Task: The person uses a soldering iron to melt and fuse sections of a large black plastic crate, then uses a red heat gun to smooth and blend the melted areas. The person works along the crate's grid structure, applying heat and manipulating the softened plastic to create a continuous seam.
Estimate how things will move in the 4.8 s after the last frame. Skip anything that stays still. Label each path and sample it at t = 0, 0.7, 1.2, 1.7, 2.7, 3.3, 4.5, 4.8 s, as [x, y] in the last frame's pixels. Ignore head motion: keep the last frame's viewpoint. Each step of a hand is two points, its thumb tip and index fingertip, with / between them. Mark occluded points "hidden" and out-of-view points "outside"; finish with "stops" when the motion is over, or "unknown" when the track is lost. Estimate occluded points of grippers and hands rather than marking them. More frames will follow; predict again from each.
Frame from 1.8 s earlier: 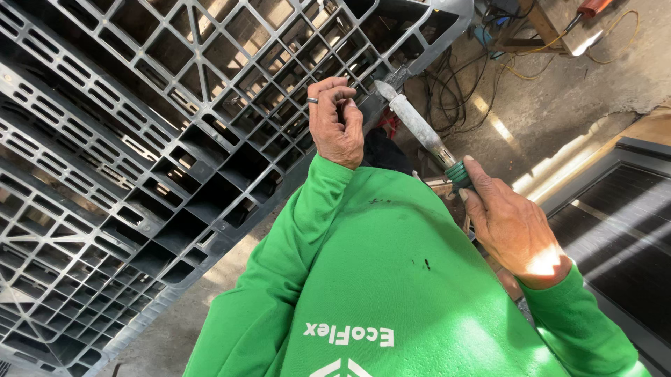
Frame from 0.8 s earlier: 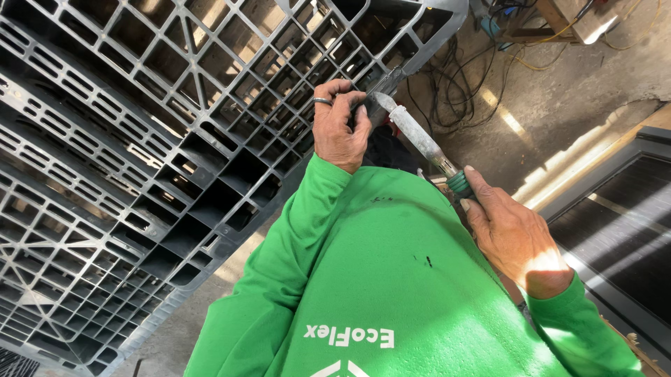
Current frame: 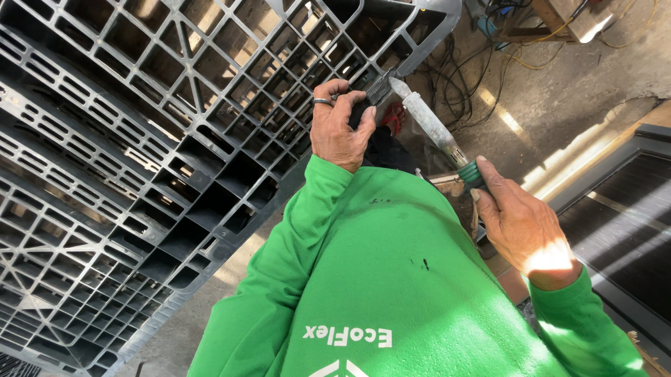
soldering iron with green handle: [448, 145] [440, 142] [438, 137] [438, 135] [440, 158] [454, 139] [464, 134] [459, 137]
small black plastic strip: [369, 99] [360, 104] [343, 106] [343, 103] [345, 110] [358, 114] [368, 101] [364, 102]
left hand: [373, 110]/[361, 96] [372, 106]/[360, 94] [350, 104]/[344, 93] [349, 101]/[345, 91] [352, 100]/[351, 92] [365, 119]/[355, 99] [372, 115]/[361, 96] [371, 113]/[360, 98]
right hand: [475, 197]/[480, 156] [473, 188]/[472, 149] [468, 188]/[470, 148] [471, 186]/[472, 146] [472, 205]/[472, 163] [497, 184]/[491, 143] stops

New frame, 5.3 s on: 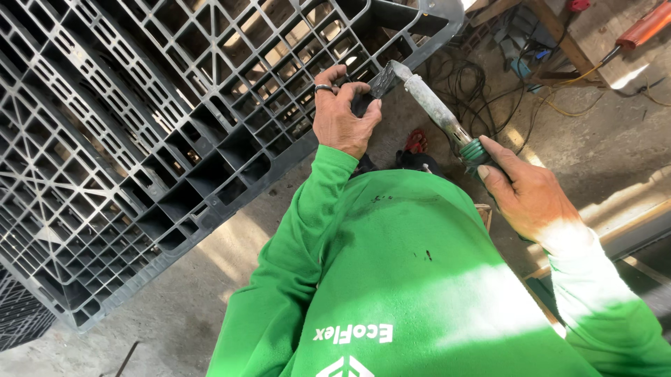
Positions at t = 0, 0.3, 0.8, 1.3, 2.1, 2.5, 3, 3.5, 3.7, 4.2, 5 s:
soldering iron with green handle: [454, 129] [476, 123] [482, 126] [485, 124] [483, 129] [492, 127] [497, 141] [488, 142] [488, 145] [497, 143] [446, 132]
small black plastic strip: [372, 92] [373, 86] hidden hidden hidden hidden [353, 68] [358, 68] [355, 69] hidden hidden
left hand: [378, 107]/[365, 93] [372, 101]/[362, 89] [362, 90]/[363, 86] [365, 101]/[366, 83] [381, 78]/[370, 69] [384, 66]/[368, 46] [356, 80]/[346, 60] [361, 77]/[356, 57] [364, 80]/[354, 55] [379, 78]/[376, 69] [380, 78]/[381, 65]
right hand: [484, 174]/[486, 139] [502, 173]/[504, 139] [507, 176]/[510, 144] [510, 178]/[512, 147] [507, 182]/[507, 148] [516, 180]/[514, 148] [514, 193]/[512, 162] [509, 193]/[505, 163] [505, 201]/[508, 164] [488, 206]/[487, 171] [470, 176]/[474, 142]

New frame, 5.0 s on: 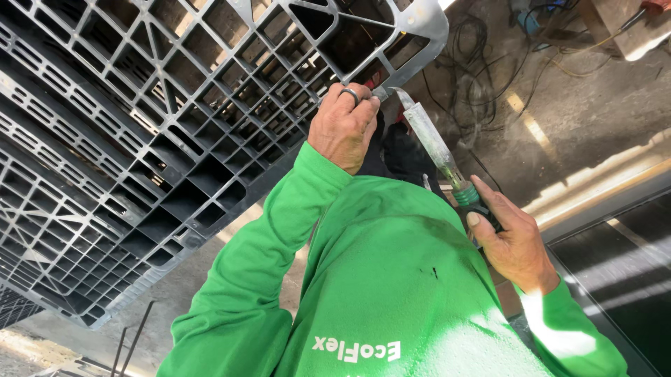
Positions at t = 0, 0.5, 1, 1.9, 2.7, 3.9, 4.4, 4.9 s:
soldering iron with green handle: [447, 167] [441, 163] [434, 161] [421, 163] [420, 152] [413, 159] [424, 153] [420, 156]
left hand: [376, 114]/[377, 101] [374, 121]/[377, 106] [359, 123]/[361, 114] [355, 113]/[351, 102] [345, 108]/[342, 100] [365, 96]/[362, 84] [361, 93]/[361, 81] [350, 100]/[350, 89]
right hand: [469, 218]/[475, 178] [469, 209]/[469, 172] [473, 201]/[463, 164] [452, 209]/[452, 168] [454, 194]/[445, 163] [430, 210]/[437, 170] [445, 198]/[442, 164] [447, 204]/[448, 165]

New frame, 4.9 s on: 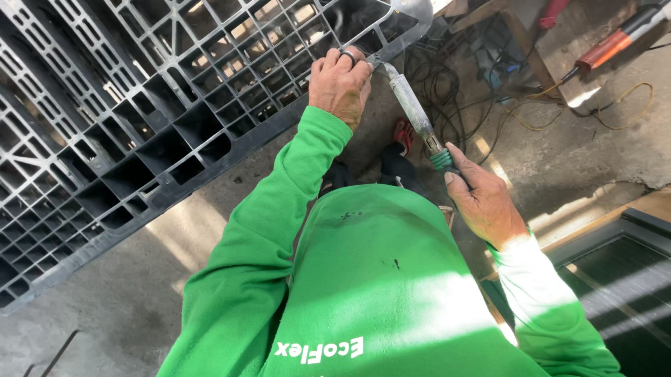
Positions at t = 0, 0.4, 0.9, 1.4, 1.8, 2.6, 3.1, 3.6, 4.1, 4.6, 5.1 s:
soldering iron with green handle: [427, 134] [432, 138] [430, 137] [427, 140] [434, 147] [404, 148] [399, 141] [405, 141] [404, 138] stops
left hand: [368, 80]/[369, 69] [368, 84]/[370, 75] [368, 84]/[368, 75] [370, 81]/[369, 75] [370, 75]/[388, 74] [424, 39]/[442, 29] [430, 45]/[446, 31] [434, 48]/[444, 34] [442, 47]/[459, 28] [439, 41]/[461, 29] [434, 34]/[455, 22]
right hand: [449, 178]/[451, 144] [453, 181]/[454, 145] [451, 182]/[452, 143] [443, 187]/[448, 149] [447, 195]/[455, 161] [392, 195]/[401, 171] [383, 188]/[395, 164] [390, 187]/[399, 162] stops

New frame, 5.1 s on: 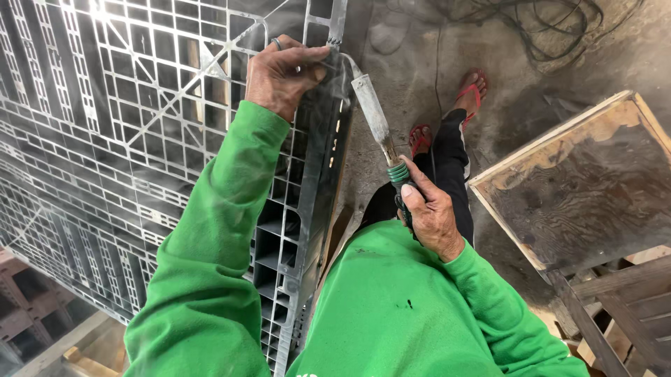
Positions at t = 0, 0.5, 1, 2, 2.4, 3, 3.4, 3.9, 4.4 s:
soldering iron with green handle: [385, 142] [383, 144] [384, 142] [382, 162] [380, 161] [377, 156] [371, 161] [361, 160] [359, 164]
left hand: [325, 72]/[327, 53] [325, 71]/[328, 48] [332, 66]/[331, 50] [324, 68]/[326, 48] [321, 73]/[324, 50] [316, 70]/[319, 52] [316, 66]/[319, 46] [321, 63]/[327, 39] [319, 61]/[324, 39]
right hand: [403, 191]/[401, 160] [402, 190]/[398, 161] [402, 189]/[400, 159] [402, 208]/[396, 178] [399, 208]/[397, 178] [395, 205]/[396, 175] [381, 210]/[386, 180] [366, 210]/[373, 179] [365, 213]/[371, 183]

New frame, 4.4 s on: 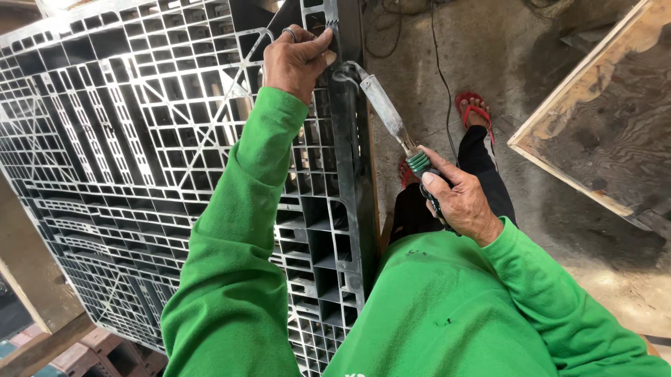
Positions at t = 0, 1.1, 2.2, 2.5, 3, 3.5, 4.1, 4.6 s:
soldering iron with green handle: [402, 136] [398, 133] [391, 130] [399, 133] [410, 122] [413, 85] [409, 84] [412, 79]
left hand: [333, 55]/[333, 33] [334, 52]/[331, 28] [330, 49]/[324, 49] [326, 47]/[325, 50] [332, 50]/[319, 39] [345, 44]/[324, 31] [345, 54]/[326, 40] [345, 55]/[332, 45]
right hand: [425, 181]/[419, 151] [421, 177]/[415, 148] [413, 170]/[406, 140] [423, 172]/[416, 146] [446, 156]/[439, 122] [465, 108]/[434, 79] [463, 105]/[424, 68] [474, 93]/[432, 56]

